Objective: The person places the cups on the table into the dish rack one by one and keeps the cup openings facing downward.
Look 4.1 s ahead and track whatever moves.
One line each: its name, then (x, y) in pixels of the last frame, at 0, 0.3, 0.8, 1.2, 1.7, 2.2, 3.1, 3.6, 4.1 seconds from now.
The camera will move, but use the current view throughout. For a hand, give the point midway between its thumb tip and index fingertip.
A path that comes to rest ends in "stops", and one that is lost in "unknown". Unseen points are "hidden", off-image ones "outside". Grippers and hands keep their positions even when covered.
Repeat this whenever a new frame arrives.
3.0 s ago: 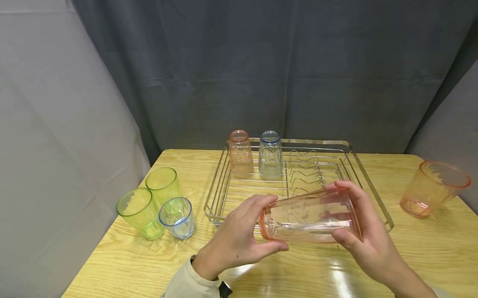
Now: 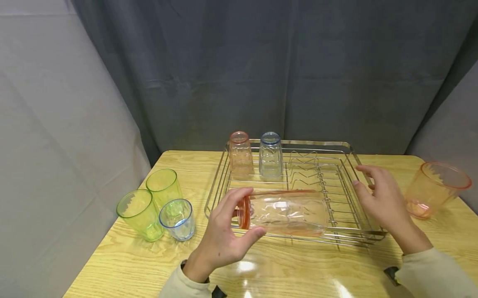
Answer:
translucent orange cup: (284, 213) (283, 217) (284, 218) (276, 212) (250, 192) (241, 183) (236, 175) stops
left hand: (267, 207) (269, 209) (269, 210) (262, 206) (240, 189) (235, 177) (237, 167) stops
right hand: (359, 174) (363, 177) (375, 185) stops

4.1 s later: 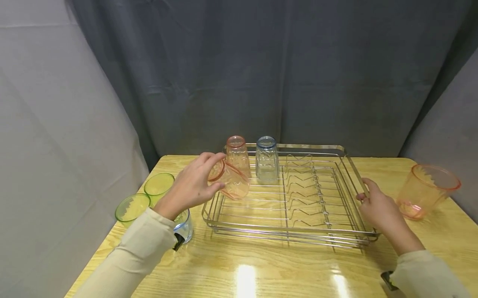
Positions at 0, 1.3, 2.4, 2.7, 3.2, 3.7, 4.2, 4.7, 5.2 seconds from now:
left hand: (233, 169) (239, 168) (241, 163) (244, 161) (245, 163) (243, 161) (241, 160) (231, 160) (230, 182)

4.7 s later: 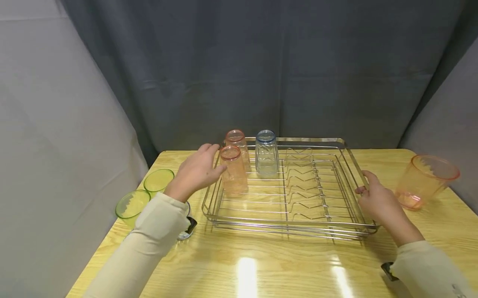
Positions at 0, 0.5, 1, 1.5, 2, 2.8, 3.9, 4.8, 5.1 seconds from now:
left hand: (230, 156) (229, 177) (222, 179) stops
right hand: (366, 180) (367, 180) (365, 180) (365, 178) (365, 177) (361, 176) (411, 156) (427, 162) (422, 167)

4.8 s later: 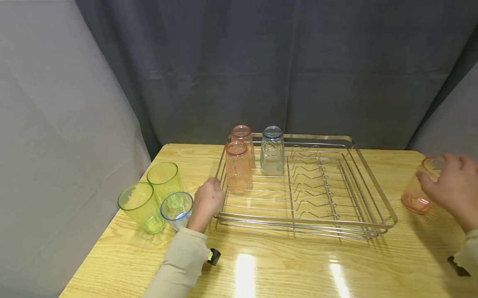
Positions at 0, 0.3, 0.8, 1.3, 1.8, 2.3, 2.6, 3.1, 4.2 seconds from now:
translucent orange cup: (426, 185) (426, 185) (424, 188) (425, 190) (427, 190) (426, 191) (425, 190) (427, 178) (417, 169)
left hand: (226, 180) (226, 180) (226, 180) (226, 180) (226, 180) (226, 179) (227, 179) (226, 180) (225, 168)
right hand: (439, 162) (432, 167) (436, 168) (432, 173) (428, 175) (426, 176) (427, 175) (428, 163) (427, 152)

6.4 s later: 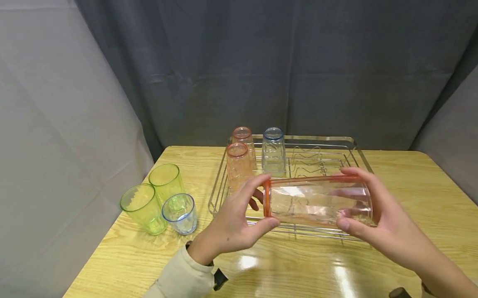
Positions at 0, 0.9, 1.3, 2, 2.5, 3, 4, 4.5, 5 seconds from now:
translucent orange cup: (319, 200) (305, 199) (287, 196) (255, 185) (255, 189) (254, 191) (258, 177) (266, 169) (265, 166)
left hand: (282, 197) (277, 191) (267, 194) (240, 180) (242, 180) (240, 181) (254, 163) (267, 153) (268, 150)
right hand: (342, 193) (327, 195) (339, 178) (357, 178) (374, 180) (382, 181) stops

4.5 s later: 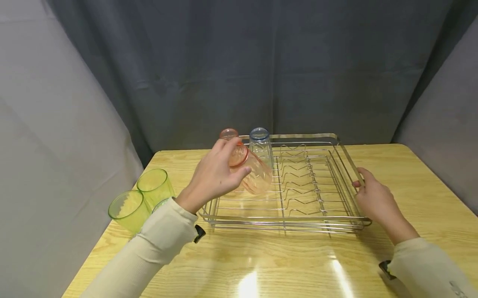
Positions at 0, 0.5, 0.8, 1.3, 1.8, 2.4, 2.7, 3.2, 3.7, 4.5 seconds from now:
left hand: (252, 154) (253, 151) (258, 149) (262, 150) (266, 157) (267, 157) (266, 155) (266, 152) (265, 151) unknown

